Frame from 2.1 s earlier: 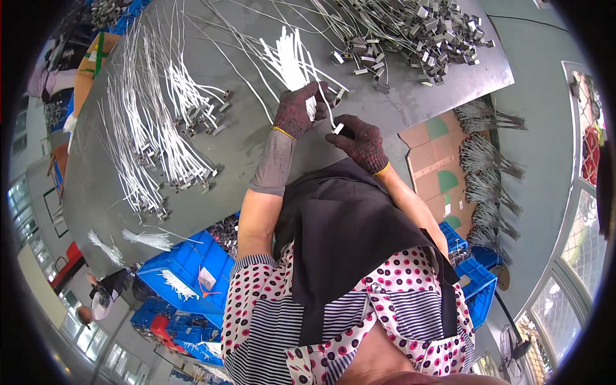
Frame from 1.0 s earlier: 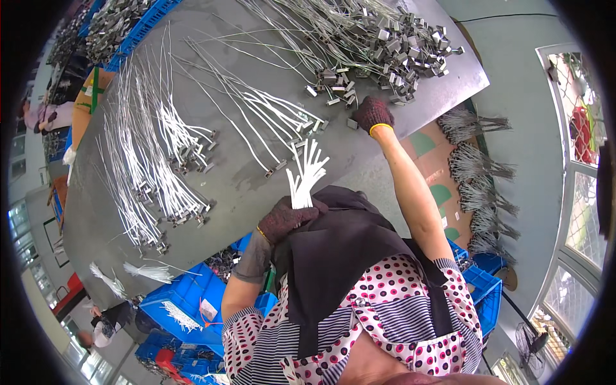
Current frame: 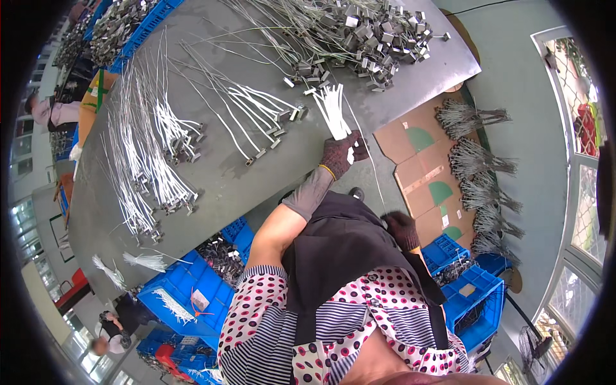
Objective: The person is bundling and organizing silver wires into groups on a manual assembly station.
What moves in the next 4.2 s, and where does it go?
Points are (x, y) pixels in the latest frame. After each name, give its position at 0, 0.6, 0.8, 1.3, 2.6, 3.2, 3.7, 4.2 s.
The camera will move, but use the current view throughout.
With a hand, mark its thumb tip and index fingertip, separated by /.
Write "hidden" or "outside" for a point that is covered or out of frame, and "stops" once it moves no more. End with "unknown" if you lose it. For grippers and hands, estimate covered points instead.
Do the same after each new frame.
bundle of white sleeves: (333, 115) (300, 91) (277, 94) (315, 118) (240, 117) (315, 114) (261, 101) (240, 119)
silver wire with metal clip: (366, 149) (374, 159) (371, 160) (311, 113) (242, 90) hidden hidden hidden
silver wire with metal clip: hidden hidden hidden hidden (274, 62) (357, 166) (357, 169) (338, 169)
left hand: (357, 133)/(360, 135) (329, 96)/(333, 94) (306, 92)/(314, 88) (342, 138)/(347, 134) (265, 125)/(270, 131) (342, 131)/(344, 129) (293, 99)/(295, 97) (268, 113)/(275, 113)
right hand: (389, 220)/(387, 218) (413, 245)/(411, 250) (413, 243)/(412, 249) (384, 186)/(384, 191) (326, 118)/(328, 109) (391, 228)/(388, 227) (407, 238)/(404, 246) (402, 228)/(401, 234)

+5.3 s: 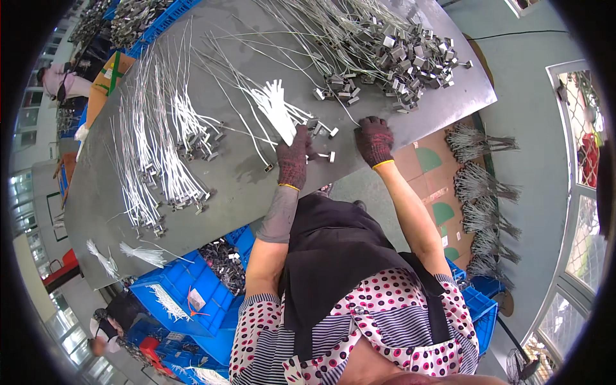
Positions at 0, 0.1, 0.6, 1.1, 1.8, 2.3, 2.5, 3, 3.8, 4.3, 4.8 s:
bundle of white sleeves: (278, 114) (289, 117) (344, 127) (303, 107) (319, 113) (326, 110) (317, 104) (304, 110) (337, 150) (330, 137) (354, 119)
silver wire with metal clip: (310, 77) (316, 83) (380, 176) (387, 185) (321, 109) (276, 69) (269, 62) (275, 101) (290, 94) (290, 94) hidden
silver wire with metal clip: hidden hidden hidden hidden hidden hidden hidden hidden (346, 89) (350, 88) (377, 138)
left hand: (303, 129)/(306, 134) (319, 133)/(322, 137) (367, 151)/(370, 146) (336, 112)/(339, 108) (350, 134)/(352, 130) (347, 132)/(346, 131) (340, 130)/(339, 135) (319, 130)/(318, 132) (355, 175)/(356, 169) (351, 157)/(352, 152) (382, 141)/(382, 142)
right hand: (359, 130)/(363, 125) (364, 140)/(368, 136) (405, 244)/(402, 242) (417, 259)/(417, 260) (383, 185)/(381, 187) (347, 114)/(347, 120) (334, 104)/(336, 102) (356, 113)/(366, 101) (377, 146)/(376, 147) (385, 128)/(379, 126) (389, 202)/(389, 202)

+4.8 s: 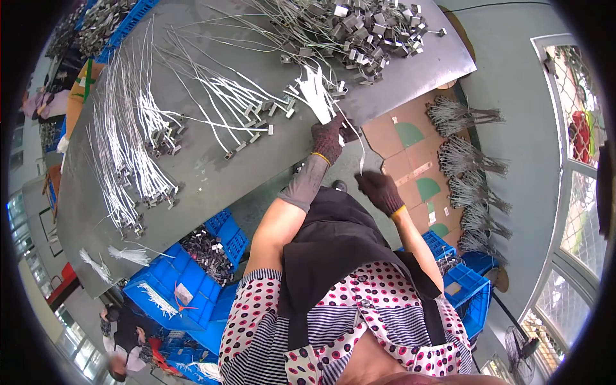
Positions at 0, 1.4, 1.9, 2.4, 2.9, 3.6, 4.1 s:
bundle of white sleeves: (316, 96) (306, 121) (256, 112) (279, 103) (247, 120) (288, 117) (317, 104)
silver wire with metal clip: (342, 114) (278, 104) (273, 115) (248, 82) hidden hidden hidden
silver wire with metal clip: hidden hidden hidden hidden (292, 39) (301, 53) (359, 161)
left hand: (347, 116)/(349, 117) (333, 139)/(343, 134) (290, 119)/(298, 116) (304, 119)/(310, 119) (274, 139)/(280, 140) (314, 139)/(318, 135) (342, 127)/(346, 123)
right hand: (360, 180)/(360, 180) (348, 183)/(342, 171) (352, 179)/(344, 177) (315, 106)/(305, 112) (333, 74)/(340, 73) (347, 115)/(344, 105) (388, 231)/(384, 232)

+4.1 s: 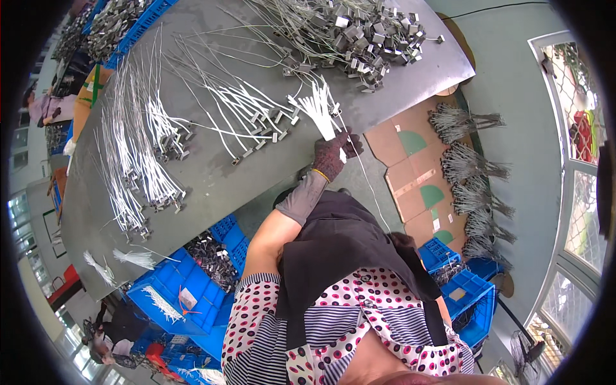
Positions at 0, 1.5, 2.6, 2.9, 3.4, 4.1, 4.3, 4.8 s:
bundle of white sleeves: (321, 113) (302, 117) (265, 119) (269, 126) (297, 125) (300, 110) (266, 105) (292, 119)
silver wire with metal clip: (362, 167) (269, 85) (250, 68) (250, 68) (250, 68) hidden hidden hidden
silver wire with metal clip: hidden hidden hidden (295, 58) (301, 67) (362, 177) (359, 175) (301, 119)
left hand: (345, 134)/(349, 131) (322, 138)/(324, 137) (290, 134)/(297, 130) (297, 141)/(303, 131) (324, 142)/(328, 137) (333, 123)/(335, 123) (304, 104)/(309, 104) (322, 138)/(327, 132)
right hand: (392, 237)/(388, 238) (358, 154)/(352, 155) (334, 84)/(331, 79) (342, 97)/(342, 86) (353, 104)/(350, 95) (397, 251)/(397, 251) (399, 249)/(398, 251) (377, 187)/(377, 181)

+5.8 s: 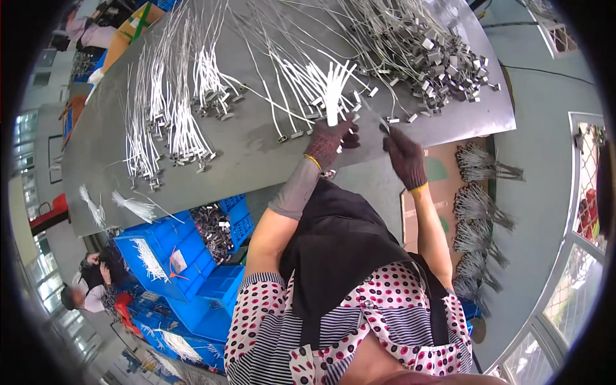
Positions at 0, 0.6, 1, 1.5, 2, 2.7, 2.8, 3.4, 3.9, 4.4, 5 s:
bundle of white sleeves: (334, 94) (317, 91) (292, 104) (351, 128) (315, 93) (324, 91) (325, 91) (322, 90) (319, 85) (332, 85) (338, 80)
silver wire with metal clip: (342, 77) (385, 171) (378, 173) (339, 112) (329, 96) (307, 68) (306, 68) (307, 68) (306, 73) (313, 70) (307, 61)
left hand: (352, 118)/(354, 124) (352, 101)/(355, 101) (328, 104)/(333, 107) (371, 151)/(379, 149) (347, 114)/(352, 117) (350, 116)/(355, 114) (344, 118)/(348, 115) (344, 131)/(350, 117) (335, 131)/(347, 112) (349, 109)/(350, 113) (339, 108)/(333, 106)
right hand: (390, 142)/(388, 130) (406, 253)/(403, 248) (409, 253)/(408, 249) (382, 184)/(377, 182) (379, 165)/(371, 160) (364, 100)/(358, 104) (357, 106)/(357, 105) (350, 127)/(359, 113) (357, 131)/(356, 116) (361, 136)/(358, 130) (346, 115)/(362, 98)

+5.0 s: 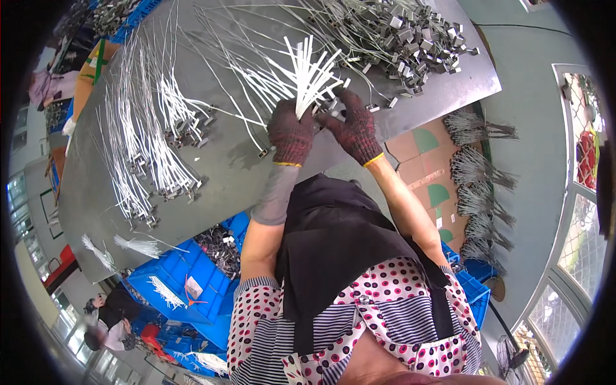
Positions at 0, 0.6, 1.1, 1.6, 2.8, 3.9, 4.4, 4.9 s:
bundle of white sleeves: (307, 79) (291, 152) (292, 177) (355, 119) (274, 124) (300, 111) (255, 90) (296, 83)
silver wire with metal clip: hidden (339, 54) (336, 55) (374, 133) (375, 176) (288, 95) (280, 95) (277, 59)
left hand: (314, 109)/(307, 108) (311, 168)/(323, 177) (329, 197)/(337, 201) (381, 149)/(383, 144) (313, 116)/(316, 109) (337, 125)/(342, 120) (294, 98)/(301, 102) (317, 105)/(320, 107)
right hand: (322, 116)/(336, 94) (375, 94)/(377, 79) (388, 120)/(386, 107) (399, 202)/(389, 194) (415, 234)/(417, 236) (355, 144)/(351, 138) (351, 159)/(344, 151) (335, 103)/(324, 111)

